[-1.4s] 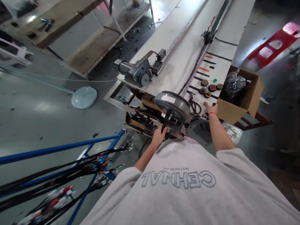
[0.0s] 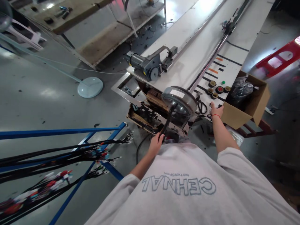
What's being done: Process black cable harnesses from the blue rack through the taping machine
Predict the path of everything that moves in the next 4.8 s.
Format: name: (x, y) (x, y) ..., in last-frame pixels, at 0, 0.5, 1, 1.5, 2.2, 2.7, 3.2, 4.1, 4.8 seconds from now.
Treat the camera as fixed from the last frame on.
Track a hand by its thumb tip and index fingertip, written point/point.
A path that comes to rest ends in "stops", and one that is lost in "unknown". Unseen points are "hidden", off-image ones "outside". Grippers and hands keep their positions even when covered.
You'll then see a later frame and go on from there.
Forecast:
black cable harness: (166, 124) (168, 119) (167, 122) (167, 119) (169, 116) (165, 122) (169, 117) (171, 116) (172, 115)
left hand: (163, 135)/(164, 137) (168, 123)/(168, 127) (161, 132)/(162, 136) (162, 130)/(163, 133) (166, 122)/(168, 128) (160, 132)/(160, 135) (166, 125)/(167, 129) (173, 120)/(171, 125) (169, 120)/(168, 126)

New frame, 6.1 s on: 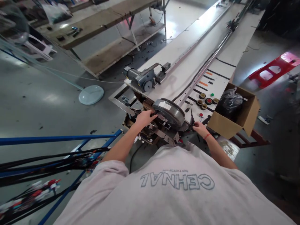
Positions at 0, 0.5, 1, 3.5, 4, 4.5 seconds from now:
black cable harness: (180, 96) (177, 95) (180, 92) (153, 142) outside hidden
black scissors: (192, 120) (168, 140) (190, 116) (189, 118) hidden hidden
left hand: (157, 115)/(154, 115) (153, 115)/(153, 115) (153, 116)/(155, 110) (146, 149)/(154, 157) unknown
right hand: (190, 128)/(191, 126) (163, 132)/(168, 143) (190, 116)/(193, 115) unknown

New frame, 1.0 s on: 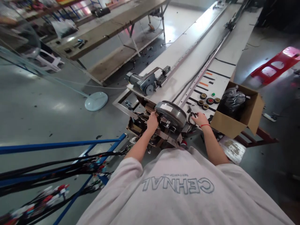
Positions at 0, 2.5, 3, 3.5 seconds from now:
black cable harness: (180, 93) (156, 143) outside hidden
left hand: (156, 118)/(157, 112) (150, 151)/(158, 158) outside outside

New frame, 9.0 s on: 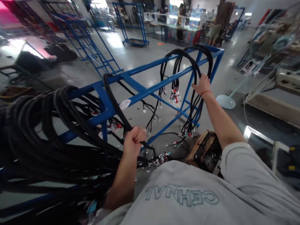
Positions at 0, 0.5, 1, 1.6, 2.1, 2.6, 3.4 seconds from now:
black cable harness: (127, 126) (158, 164) (218, 216) (272, 211) (218, 191) (245, 193) (248, 204)
left hand: (140, 128)/(136, 140) (167, 166)/(169, 177) (224, 155)/(223, 162) outside (218, 184)/(202, 171) (256, 199)/(242, 196) (248, 203)/(238, 202)

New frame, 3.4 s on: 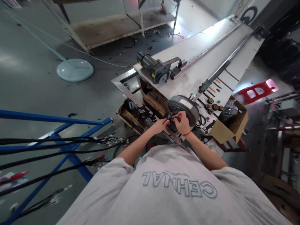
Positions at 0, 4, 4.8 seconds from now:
black cable harness: (170, 120) (177, 107) (158, 133)
dark sliding clamp with lever: (213, 77) (207, 89) (206, 88)
left hand: (169, 119)/(169, 124) (177, 115)/(176, 113) (157, 143)/(156, 146)
right hand: (174, 117)/(175, 114) (204, 88)/(200, 88) (214, 105)/(214, 103)

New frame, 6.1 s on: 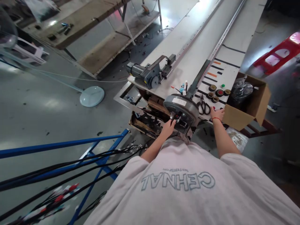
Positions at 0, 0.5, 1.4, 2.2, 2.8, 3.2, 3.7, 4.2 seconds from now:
black cable harness: (172, 121) (170, 124) (165, 133) (170, 126) (164, 136) (168, 131) (170, 127) (164, 135)
left hand: (174, 121)/(174, 126) (172, 124)/(171, 130) (166, 137)/(165, 140) (171, 127)/(172, 132) (162, 146)/(160, 150) (164, 138)/(165, 142) (168, 130)/(169, 136) (164, 143)/(162, 146)

